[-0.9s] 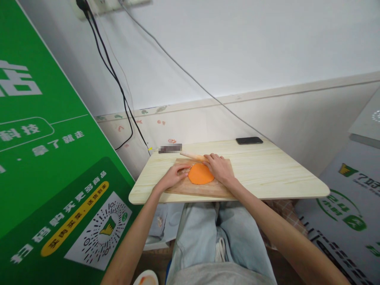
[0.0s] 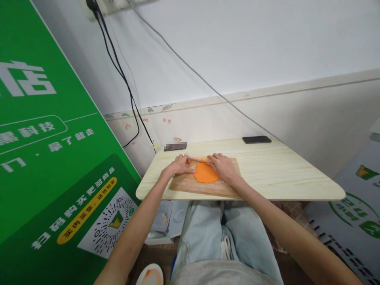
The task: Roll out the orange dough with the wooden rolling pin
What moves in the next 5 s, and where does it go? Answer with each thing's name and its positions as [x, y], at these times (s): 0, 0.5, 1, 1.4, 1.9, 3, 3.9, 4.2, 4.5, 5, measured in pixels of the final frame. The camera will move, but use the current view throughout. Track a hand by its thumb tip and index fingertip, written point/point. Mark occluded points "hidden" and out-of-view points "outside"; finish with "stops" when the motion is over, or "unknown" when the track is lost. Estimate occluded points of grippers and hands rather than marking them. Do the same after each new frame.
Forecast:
wooden rolling pin: [203, 160] [203, 158] [210, 147] [215, 153] [211, 159] [210, 161] [213, 161] [215, 160] [220, 160] [220, 160]
left hand: [194, 172]/[189, 163] [194, 170]/[189, 164] [211, 181]/[207, 160] [209, 180]/[203, 166] [208, 180]/[204, 167] [206, 179]/[202, 168] [210, 181]/[205, 171] [208, 180]/[204, 171] [204, 186]/[207, 166] [216, 187]/[209, 166]
right hand: [208, 163]/[207, 159] [209, 162]/[209, 158] [216, 153]/[216, 148] [219, 157]/[219, 155] [215, 162]/[213, 159] [216, 163]/[212, 159] [215, 163]/[215, 163] [216, 163]/[218, 164] [220, 160]/[221, 167] [220, 162]/[221, 165]

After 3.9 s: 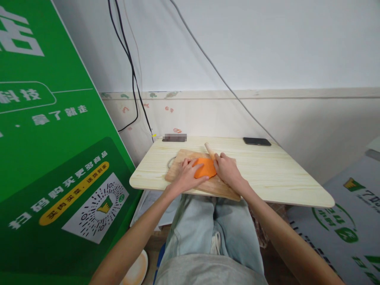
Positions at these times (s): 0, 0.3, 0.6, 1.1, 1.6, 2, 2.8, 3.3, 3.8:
wooden rolling pin: [213, 157] [216, 157] [221, 157] [221, 157] [219, 158] [219, 159] [212, 157] [206, 163] [205, 163]
left hand: [208, 177]/[204, 166] [207, 175]/[203, 166] [202, 181]/[207, 162] [214, 183]/[209, 161] [215, 179]/[212, 160] [217, 180]/[216, 164] [211, 178]/[212, 175] [208, 175]/[210, 176] [205, 173]/[207, 173]
right hand: [216, 159]/[215, 159] [217, 160]/[217, 161] [220, 157]/[220, 164] [220, 159]/[220, 162] [220, 158]/[220, 163] [221, 161]/[222, 164] [214, 169]/[210, 163] [211, 173]/[207, 165] [210, 172]/[207, 164]

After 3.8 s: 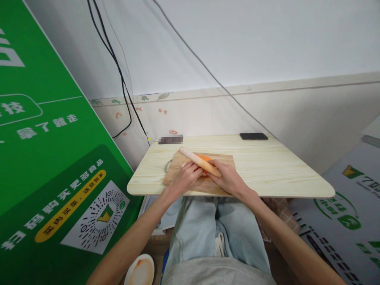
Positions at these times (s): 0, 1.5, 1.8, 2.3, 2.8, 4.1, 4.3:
wooden rolling pin: [202, 163] [196, 166] [195, 166] [194, 166] [195, 165] [208, 155] [205, 156]
left hand: [203, 174]/[205, 173] [199, 174]/[200, 174] [195, 175]/[196, 173] [197, 173]/[199, 174] [193, 174]/[197, 175] [204, 176]/[206, 178] [201, 178]/[204, 180]
right hand: [207, 172]/[204, 164] [206, 173]/[202, 166] [206, 174]/[201, 165] [205, 173]/[200, 165] [206, 173]/[200, 165] [217, 160]/[212, 156] [215, 162]/[211, 155]

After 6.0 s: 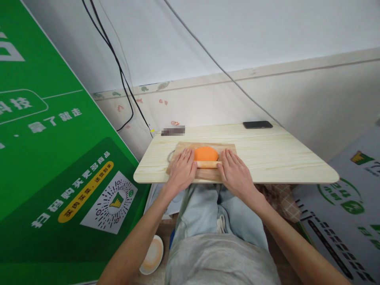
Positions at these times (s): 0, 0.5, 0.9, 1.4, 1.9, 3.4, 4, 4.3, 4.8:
wooden rolling pin: [207, 165] [206, 154] [204, 152] [204, 157] [201, 150] [204, 156] [205, 161] [206, 166] [202, 155]
left hand: [194, 162]/[194, 151] [194, 145]/[195, 138] [195, 142]/[197, 137] [192, 152]/[189, 143] [182, 144]/[179, 137] [194, 146]/[196, 143] [190, 156]/[189, 144] [192, 165]/[191, 153] [189, 147]/[188, 137]
right hand: [219, 163]/[221, 151] [215, 144]/[216, 138] [214, 146]/[213, 141] [211, 148]/[212, 142] [211, 153]/[212, 149] [213, 152]/[212, 151] [218, 151]/[219, 145] [220, 157]/[221, 150] [213, 144]/[213, 143]

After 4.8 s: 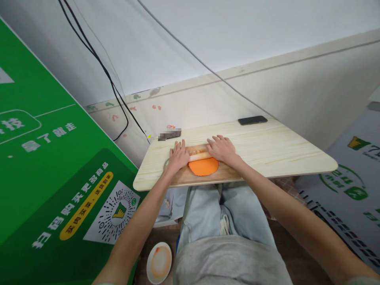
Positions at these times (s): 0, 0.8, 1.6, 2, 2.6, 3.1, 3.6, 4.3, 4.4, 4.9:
wooden rolling pin: [199, 156] [201, 168] [201, 155] [202, 166] [201, 171] [202, 165] [202, 153] [200, 163] [200, 164] [201, 158]
left hand: [186, 150]/[184, 140] [187, 169]/[187, 155] [187, 150]/[186, 141] [187, 163]/[189, 154] [188, 173]/[191, 163] [189, 160]/[189, 154] [187, 147]/[188, 141] [188, 159]/[191, 153] [188, 160]/[192, 154] [189, 151]/[190, 145]
right hand: [209, 144]/[209, 143] [214, 167]/[211, 152] [209, 145]/[209, 135] [213, 162]/[212, 151] [217, 176]/[210, 161] [213, 161]/[209, 153] [210, 142]/[211, 145] [210, 159]/[208, 152] [209, 161]/[208, 152] [207, 148]/[207, 146]

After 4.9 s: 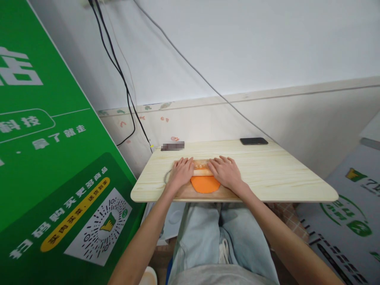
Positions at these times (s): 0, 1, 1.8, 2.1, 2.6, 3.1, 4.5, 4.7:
orange dough: [205, 182] [205, 182] [206, 184] [201, 180] [192, 167] [187, 164] [190, 163] [190, 163]
wooden rolling pin: [202, 173] [205, 175] [214, 166] [215, 165] [215, 166] [213, 168] [208, 172] [208, 171]
left hand: [191, 164]/[193, 158] [186, 164]/[190, 162] [197, 180]/[196, 164] [194, 177]/[193, 170] [187, 167]/[180, 164] [189, 170]/[182, 160] [192, 172]/[189, 168] [191, 172]/[189, 169]
right hand: [210, 163]/[210, 162] [212, 176]/[210, 170] [223, 170]/[222, 164] [223, 171]/[222, 164] [223, 173]/[222, 163] [220, 172]/[218, 165] [214, 178]/[208, 172] [214, 178]/[208, 171]

